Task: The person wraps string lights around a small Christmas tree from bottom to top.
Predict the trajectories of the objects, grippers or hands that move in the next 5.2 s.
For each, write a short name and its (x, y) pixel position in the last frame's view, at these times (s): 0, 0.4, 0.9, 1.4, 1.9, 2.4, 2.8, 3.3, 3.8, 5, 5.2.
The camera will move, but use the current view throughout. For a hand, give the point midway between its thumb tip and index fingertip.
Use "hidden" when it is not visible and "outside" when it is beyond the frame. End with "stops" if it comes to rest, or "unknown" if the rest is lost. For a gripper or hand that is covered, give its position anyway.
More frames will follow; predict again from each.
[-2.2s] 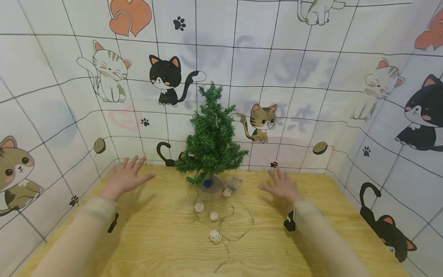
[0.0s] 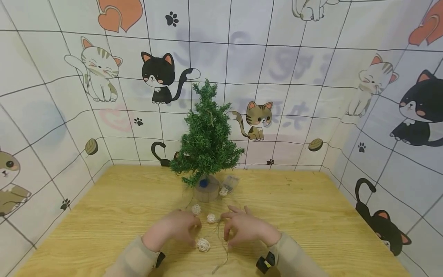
string lights with white woven balls: (210, 219) (209, 221) (209, 224) (208, 211) (209, 207) (184, 193) (157, 195) (145, 185) (144, 189) (126, 174) (122, 176)
left hand: (200, 239) (197, 231) (202, 222) (184, 211) (179, 201) (154, 181) (149, 176) (123, 167) (124, 167) (86, 159) (84, 159)
right hand: (231, 246) (226, 244) (222, 229) (234, 211) (239, 206) (240, 204) (230, 210) (204, 211) (193, 215) (200, 175) (188, 171)

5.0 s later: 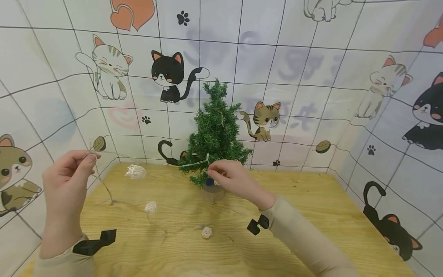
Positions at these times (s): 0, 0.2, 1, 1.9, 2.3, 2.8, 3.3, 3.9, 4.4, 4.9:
string lights with white woven balls: (136, 172) (132, 174) (136, 177) (133, 182) (137, 183) (134, 183) (133, 183) (137, 182) (136, 181) (158, 178)
left hand: (98, 157) (97, 157) (106, 159) (111, 159) (113, 158) (114, 159) (114, 159) (120, 158) (119, 158) (132, 160)
right hand: (210, 175) (197, 171) (190, 160) (176, 204) (174, 204) (171, 217) (129, 216) (132, 228) (173, 214) (209, 187)

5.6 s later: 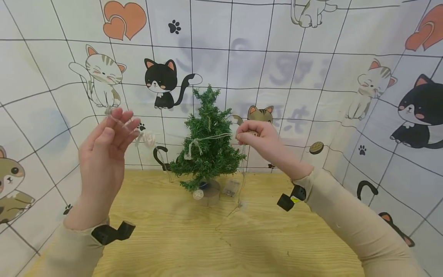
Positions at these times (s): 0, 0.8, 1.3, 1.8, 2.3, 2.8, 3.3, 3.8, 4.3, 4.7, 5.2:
string lights with white woven balls: (193, 143) (217, 74) (212, 82) (206, 98) (210, 98) (213, 79) (221, 77) (225, 76) (233, 87) (239, 92) (253, 108)
left hand: (122, 118) (149, 67) (150, 90) (153, 107) (159, 109) (157, 91) (169, 94) (178, 102) (184, 115) (182, 121) (182, 129)
right hand: (240, 137) (263, 79) (255, 83) (249, 98) (249, 92) (253, 76) (257, 71) (247, 75) (246, 87) (250, 92) (259, 104)

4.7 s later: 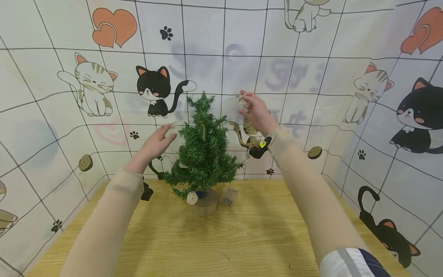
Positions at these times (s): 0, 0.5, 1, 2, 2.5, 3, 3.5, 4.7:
string lights with white woven balls: (234, 98) (249, 113) (265, 131) (293, 144) (295, 145) (295, 145) (295, 148) (248, 191)
left hand: (176, 128) (176, 137) (185, 140) unknown
right hand: (245, 97) (255, 110) (269, 121) (301, 135) (303, 137) (303, 137) (301, 140) (253, 165)

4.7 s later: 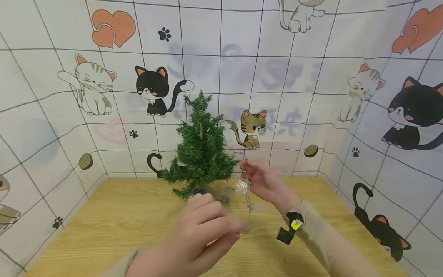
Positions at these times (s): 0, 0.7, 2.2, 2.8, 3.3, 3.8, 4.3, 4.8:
string lights with white woven balls: (242, 186) (208, 183) (179, 162) (182, 156) (167, 171) (153, 175) (152, 179) (148, 191)
left hand: (247, 230) (181, 209) (100, 153) (104, 153) (88, 150) (74, 150) (80, 154) (97, 157)
right hand: (248, 162) (220, 164) (232, 161) (240, 150) (232, 147) (215, 154) (210, 159) (210, 165)

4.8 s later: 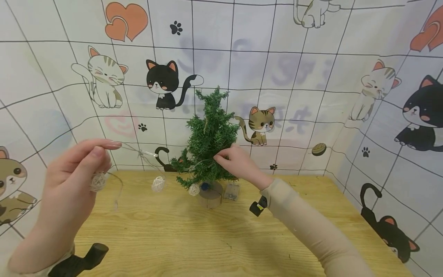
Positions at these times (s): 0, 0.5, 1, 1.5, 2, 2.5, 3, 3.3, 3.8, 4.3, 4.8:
string lights with white woven balls: (159, 184) (160, 190) (158, 177) (163, 170) (164, 154) (172, 125) (190, 130) (212, 125) (225, 122) (225, 137) (217, 142)
left hand: (112, 149) (126, 149) (140, 155) (145, 143) (135, 118) (142, 102) (167, 128) (188, 125) (210, 133) (210, 152) (200, 160)
right hand: (219, 161) (187, 185) (136, 189) (139, 183) (167, 175) (211, 145) (233, 140) (247, 132) (268, 132) (272, 135) (267, 140)

